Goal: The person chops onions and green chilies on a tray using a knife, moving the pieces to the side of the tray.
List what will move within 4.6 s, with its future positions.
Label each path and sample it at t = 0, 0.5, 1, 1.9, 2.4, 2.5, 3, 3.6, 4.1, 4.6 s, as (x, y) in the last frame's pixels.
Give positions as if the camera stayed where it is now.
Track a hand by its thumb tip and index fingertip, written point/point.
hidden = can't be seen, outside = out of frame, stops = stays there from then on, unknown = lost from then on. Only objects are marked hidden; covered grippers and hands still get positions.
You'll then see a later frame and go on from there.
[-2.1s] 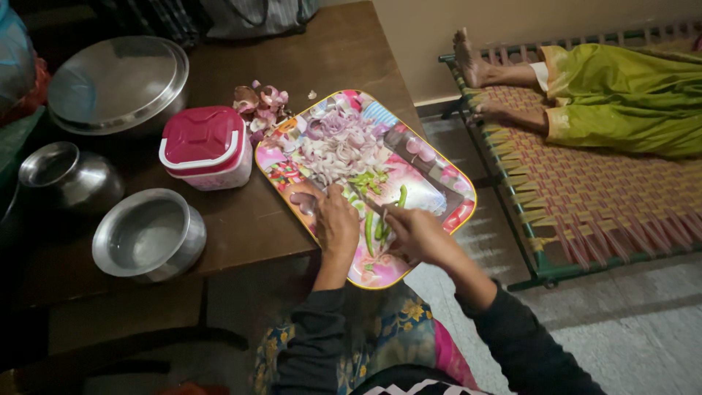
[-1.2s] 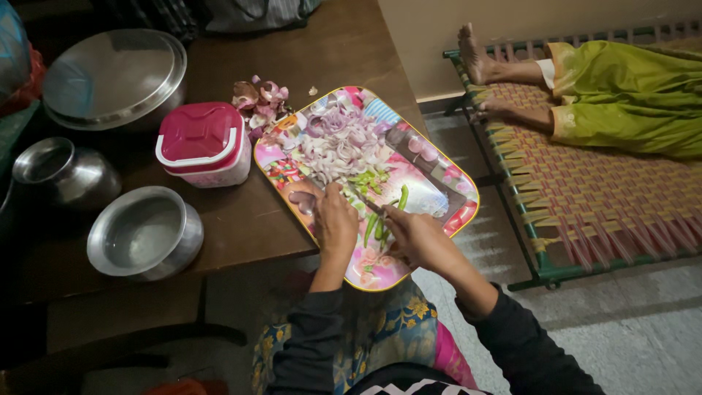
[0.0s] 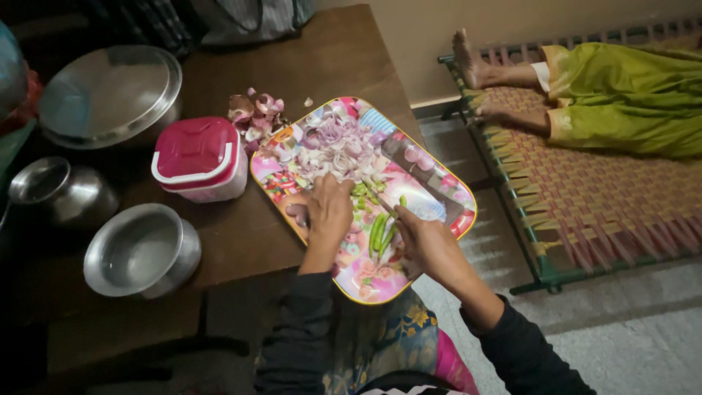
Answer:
small kitchen knife: (387, 206) (385, 214) (369, 212) (369, 209) (372, 203) (370, 209) (365, 212) (383, 202) (400, 201) (398, 206)
left hand: (344, 194)/(351, 186) (338, 203)/(341, 201) (347, 200)/(342, 199) (342, 198)/(341, 199) (342, 199)/(343, 198) (343, 198)/(344, 197) (343, 197)/(342, 198) (340, 200)/(340, 195) (373, 191)/(372, 183) (356, 197)/(351, 198)
right hand: (397, 226)/(397, 210) (397, 236)/(394, 215) (385, 244)/(378, 211) (395, 255)/(383, 206) (394, 260)/(384, 206) (392, 256)/(382, 205) (392, 247)/(380, 208) (401, 237)/(393, 206) (415, 223)/(412, 204) (413, 230)/(411, 212)

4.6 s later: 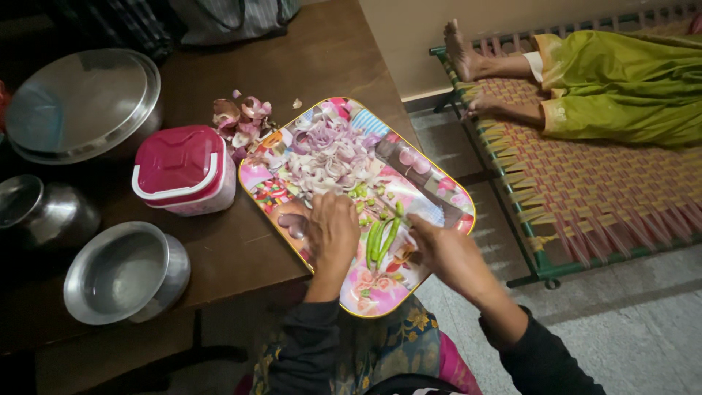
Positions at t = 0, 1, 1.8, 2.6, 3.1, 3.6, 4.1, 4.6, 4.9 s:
small kitchen knife: (397, 213) (379, 223) (378, 227) (410, 212) (408, 221) (383, 222) (429, 231) (412, 213) (410, 207)
small green chili: (371, 241) (371, 241) (371, 241) (375, 238) (377, 237) (345, 226) (316, 210) (335, 214) hidden
left hand: (354, 205)/(348, 205) (358, 217)/(348, 212) (355, 217)/(347, 213) (380, 229)/(370, 227) (377, 237)/(371, 230) (358, 214)/(356, 201) (319, 214)/(314, 203) (335, 225)/(330, 213) (395, 241)/(376, 232)
right hand: (413, 238)/(411, 218) (398, 252)/(392, 228) (392, 275)/(389, 227) (419, 235)/(418, 214) (420, 242)/(418, 222) (401, 249)/(394, 227) (446, 249)/(447, 247) (433, 231)/(431, 216) (425, 229)/(423, 210)

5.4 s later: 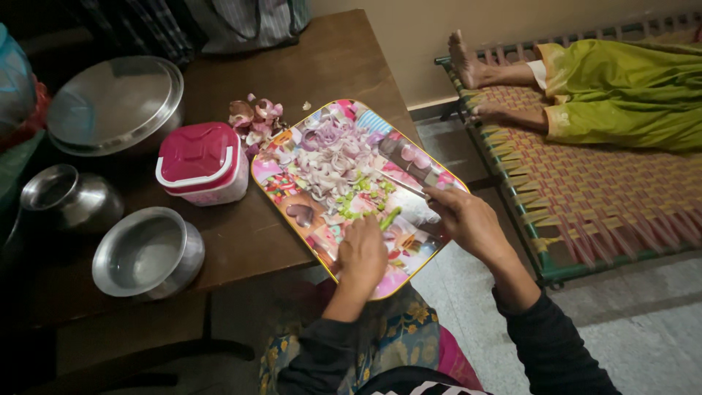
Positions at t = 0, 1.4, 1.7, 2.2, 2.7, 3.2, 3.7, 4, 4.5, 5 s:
small kitchen knife: (410, 189) (392, 176) (392, 164) (392, 166) (405, 180) (388, 198) (368, 206) (368, 208) stops
small green chili: hidden hidden hidden hidden (337, 206) (343, 197) (347, 199) stops
long green chili: (388, 219) (352, 201) (369, 218) (376, 227) (370, 234) stops
chopped green chili pieces: (363, 195) (367, 176) (366, 169) (366, 174) stops
left hand: (374, 239)/(373, 225) (341, 222)/(342, 209) (355, 236)/(357, 224) (362, 241)/(365, 228) (336, 214)/(337, 194) (341, 204)/(338, 189) (348, 205)/(344, 194) stops
right hand: (434, 208)/(429, 192) (412, 178)/(402, 178) (414, 173)/(405, 166) (413, 176)/(403, 166) (419, 195)/(417, 192) (401, 221)/(399, 202) (383, 231)/(378, 205) (383, 233)/(379, 208) (382, 235)/(377, 209) (378, 236)/(373, 209)

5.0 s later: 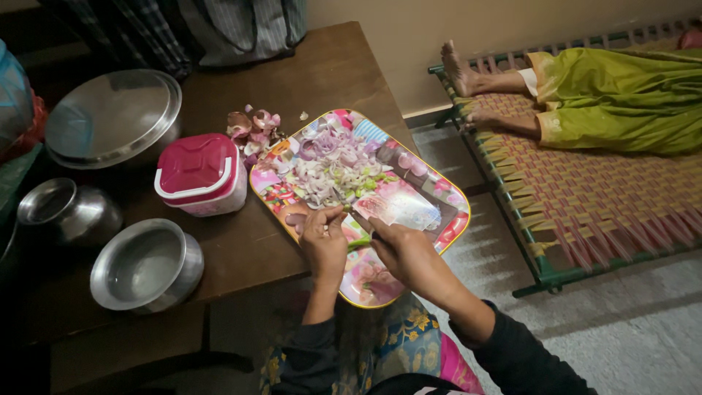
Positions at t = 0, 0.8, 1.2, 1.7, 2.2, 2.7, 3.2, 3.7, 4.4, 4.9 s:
right hand: (375, 245)/(369, 219) (384, 239)/(381, 217) (381, 237)/(377, 216) (375, 235)/(372, 213) (374, 232)/(373, 209) (372, 231)/(372, 209) (365, 233)/(366, 212) (372, 232)/(373, 210) (388, 264)/(383, 224) (389, 271)/(381, 222)

